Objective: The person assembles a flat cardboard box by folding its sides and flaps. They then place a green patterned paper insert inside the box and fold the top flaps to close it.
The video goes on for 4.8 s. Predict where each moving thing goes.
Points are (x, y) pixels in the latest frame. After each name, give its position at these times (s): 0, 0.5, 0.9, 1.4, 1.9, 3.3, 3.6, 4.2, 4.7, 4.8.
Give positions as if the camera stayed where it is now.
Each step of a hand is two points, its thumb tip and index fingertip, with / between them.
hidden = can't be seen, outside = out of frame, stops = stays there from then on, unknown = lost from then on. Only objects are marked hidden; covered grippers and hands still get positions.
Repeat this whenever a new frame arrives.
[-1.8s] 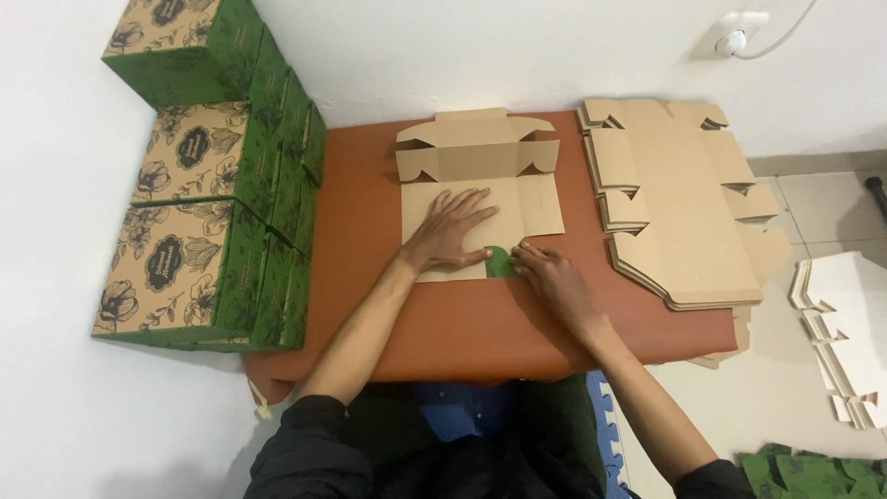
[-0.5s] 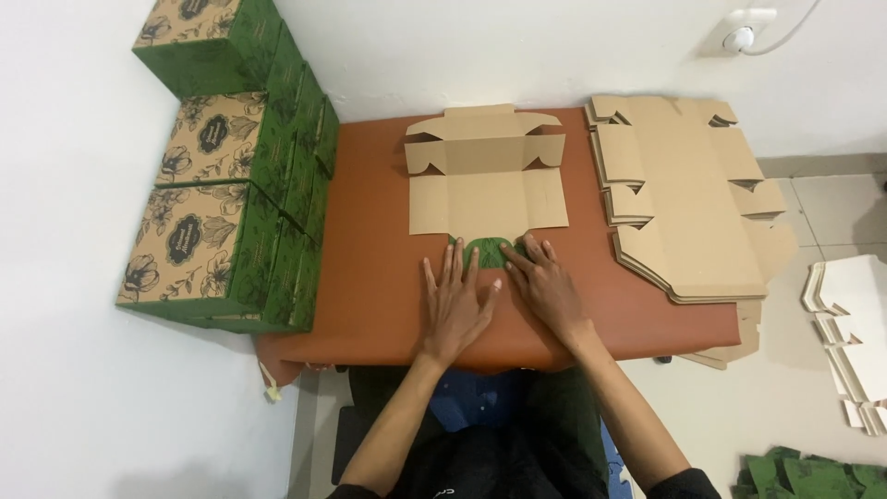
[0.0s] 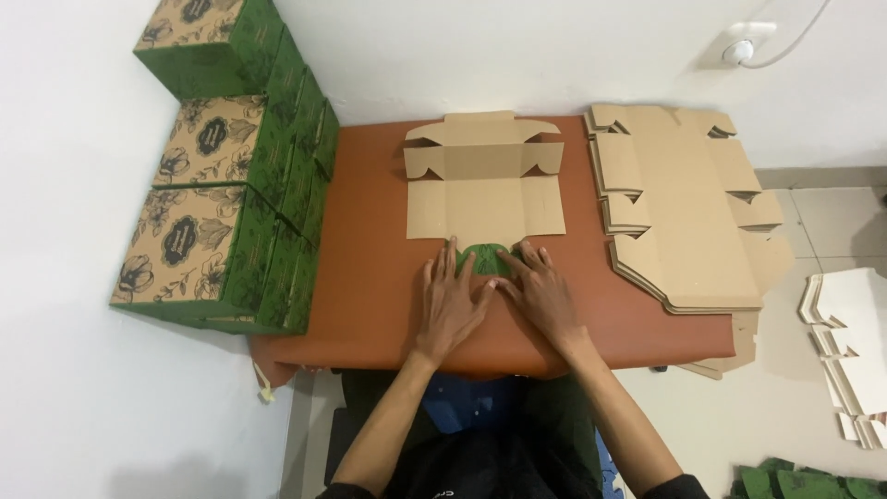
left hand: (494, 281)/(474, 255) (438, 271)/(424, 232) (470, 282)/(473, 251) (478, 240)/(468, 242) (489, 238)/(485, 198) (497, 243)/(496, 251) (507, 227)/(512, 206) (497, 215)/(489, 183) (492, 223)/(492, 202) (492, 222)/(493, 203)
right hand: (492, 281)/(499, 253) (546, 265)/(549, 236) (496, 279)/(500, 237) (507, 235)/(515, 234) (489, 233)/(493, 197) (523, 286)/(518, 275) (549, 202)/(550, 179) (509, 213)/(501, 206) (515, 225)/(513, 210) (515, 228)/(515, 213)

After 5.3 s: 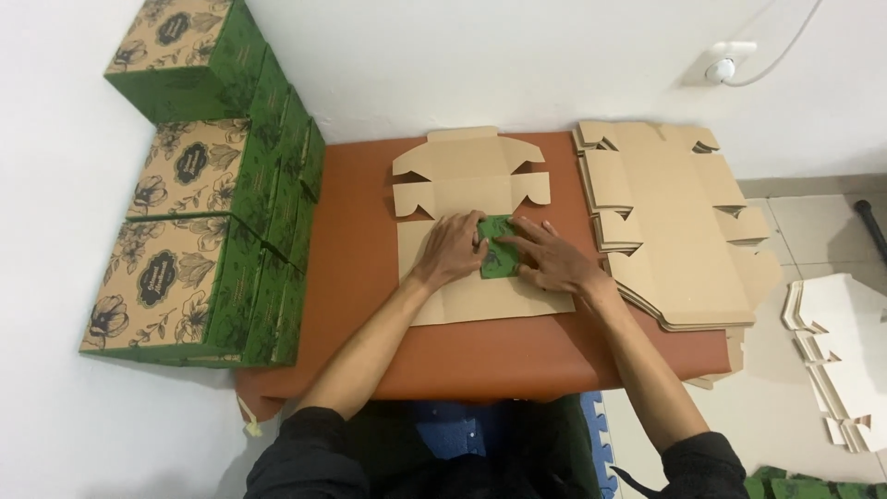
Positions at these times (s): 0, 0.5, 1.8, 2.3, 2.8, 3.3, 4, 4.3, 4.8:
left hand: (485, 239)/(484, 220) (432, 217)/(431, 217) (437, 223)/(441, 217) (436, 248)/(439, 245) (438, 277)/(441, 271) (478, 291)/(475, 214) (437, 242)/(449, 202) (433, 247)/(444, 217) (435, 246)/(441, 219)
right hand: (513, 265)/(500, 241) (494, 263)/(486, 230) (473, 269)/(487, 229) (472, 270)/(487, 231) (472, 269)/(487, 230) (477, 255)/(488, 223) (540, 199)/(544, 172) (544, 197)/(544, 180) (541, 189)/(557, 167)

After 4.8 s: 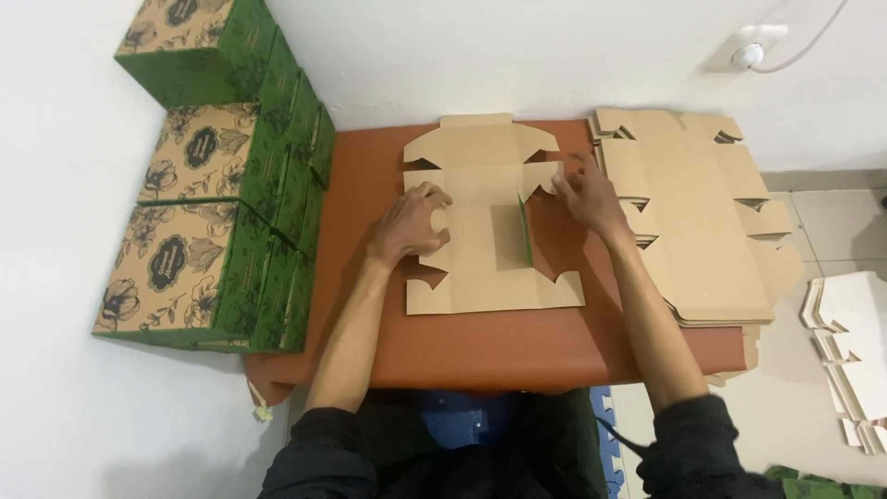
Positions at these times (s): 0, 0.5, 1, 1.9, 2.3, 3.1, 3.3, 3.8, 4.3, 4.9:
green and brown floral cardboard box: (486, 215) (489, 218) (545, 213) (537, 205) (534, 179) (536, 176) (537, 177) (538, 176) (540, 175) (549, 177)
left hand: (444, 235)/(451, 208) (437, 232)/(451, 202) (467, 245)/(471, 218) (423, 274)/(441, 206) (438, 248)/(454, 219) (476, 212)/(474, 202) (479, 214)/(476, 206) (487, 213)/(476, 209) (495, 216)/(489, 209) (495, 217)/(490, 209)
right hand: (554, 179)/(572, 156) (559, 161)/(554, 153) (615, 252)/(637, 225) (510, 249)/(506, 224) (501, 211)/(500, 209) (498, 209)/(499, 208) (500, 210)/(499, 207) (503, 210)/(502, 202) (506, 222)/(502, 178) (579, 230)/(566, 223)

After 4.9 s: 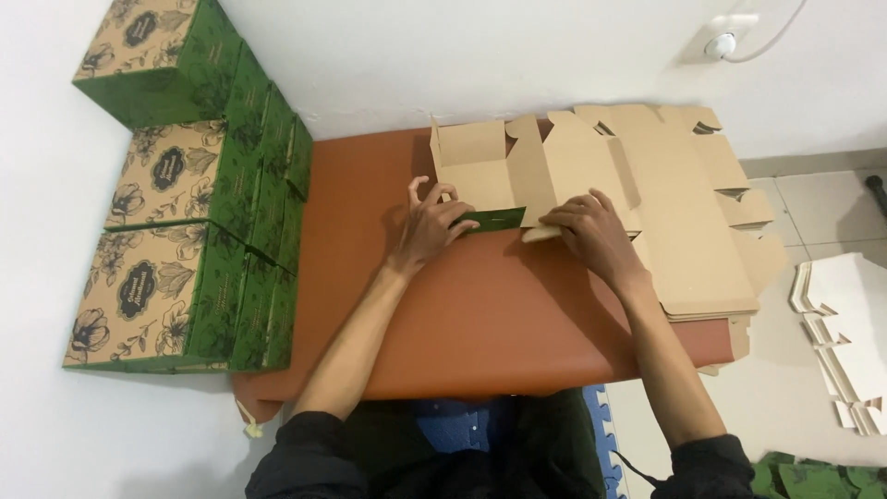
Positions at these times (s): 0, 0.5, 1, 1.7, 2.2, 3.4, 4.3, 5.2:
green and brown floral cardboard box: (528, 177) (511, 175) (510, 174) (502, 173) (480, 196) (466, 192) stops
left hand: (477, 221)/(471, 213) (478, 220)/(472, 212) (477, 221)/(472, 212) (475, 222)/(473, 216) (453, 222)/(452, 214) (473, 225)/(480, 213) (472, 224)/(477, 202) (472, 225)/(477, 203)
right hand: (561, 229)/(548, 222) (514, 214)/(518, 203) (509, 215)/(509, 208) (493, 224)/(495, 204) (508, 220)/(518, 218) (513, 259)/(517, 248) (506, 230)/(514, 221) (495, 238)/(505, 227)

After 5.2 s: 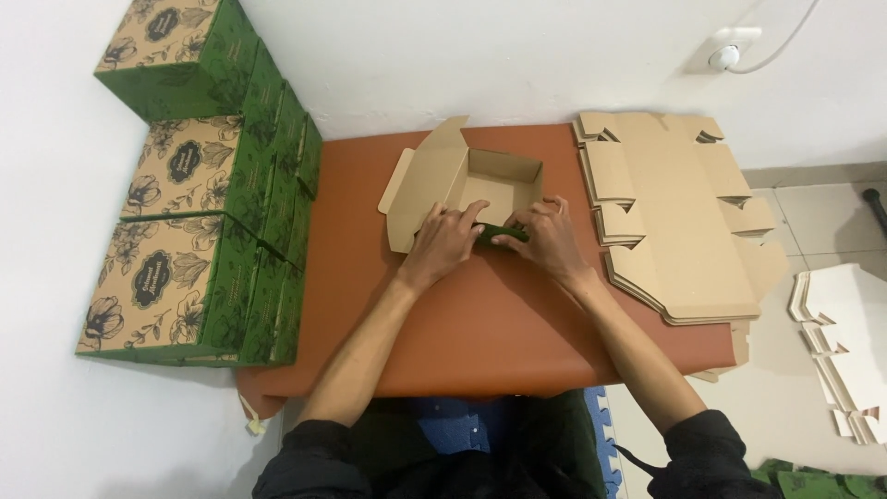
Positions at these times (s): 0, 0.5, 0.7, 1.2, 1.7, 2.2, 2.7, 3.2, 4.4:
green and brown floral cardboard box: (475, 193) (465, 186) (465, 184) (462, 184) stops
left hand: (479, 228)/(485, 205) (438, 228)/(475, 222) (451, 255)/(464, 239) (471, 217)/(466, 208) (475, 222)/(461, 216) (468, 226)/(457, 222) (470, 223)/(457, 220) (459, 226)/(456, 219) (471, 234)/(467, 227)
right hand: (501, 241)/(511, 230) (501, 226)/(508, 210) (497, 223)/(506, 211) (496, 223)/(506, 212) (492, 227)/(500, 215) (489, 228)/(494, 218) stops

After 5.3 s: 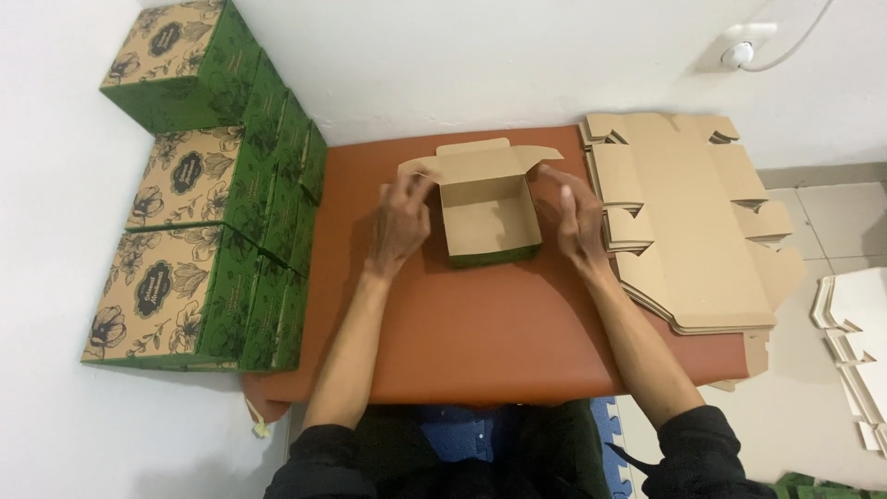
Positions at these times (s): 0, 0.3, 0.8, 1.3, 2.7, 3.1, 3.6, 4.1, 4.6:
green and brown floral cardboard box: (486, 205) (487, 205) (491, 188) (483, 193) (485, 203) stops
left hand: (418, 201)/(436, 177) (416, 185)/(414, 155) (415, 183)/(404, 166) (422, 181)/(419, 180) (449, 230)/(443, 195) (458, 220)/(475, 202) (460, 224)/(472, 208) (468, 238)/(472, 213) (473, 238)/(481, 220)
right hand: (572, 188)/(542, 165) (554, 183)/(562, 145) (564, 169)/(583, 145) (553, 178)/(564, 163) (530, 222)/(524, 185) (506, 220)/(498, 205) (505, 227)/(498, 215) (501, 238)/(500, 218) (483, 238)/(481, 222)

